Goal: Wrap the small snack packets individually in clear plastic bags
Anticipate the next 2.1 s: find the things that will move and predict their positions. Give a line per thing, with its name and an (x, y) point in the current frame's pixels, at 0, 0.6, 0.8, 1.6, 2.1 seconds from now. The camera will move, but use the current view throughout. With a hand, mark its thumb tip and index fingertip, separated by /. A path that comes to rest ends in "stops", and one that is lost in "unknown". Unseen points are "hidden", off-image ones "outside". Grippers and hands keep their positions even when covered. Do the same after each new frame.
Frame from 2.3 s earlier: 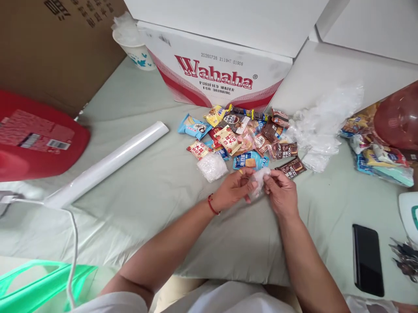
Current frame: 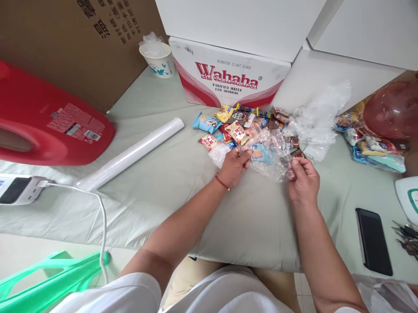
clear plastic bag: (270, 156) (270, 166) (268, 178) (267, 170) (268, 167)
left hand: (257, 151)/(251, 155) (249, 157)/(252, 148) (251, 156)/(253, 155) (255, 148)/(247, 149) (262, 159)/(252, 162)
right hand: (292, 161)/(294, 162) (318, 168)/(325, 157) (280, 176)/(283, 165) (258, 176)/(260, 174) (269, 168)/(272, 167)

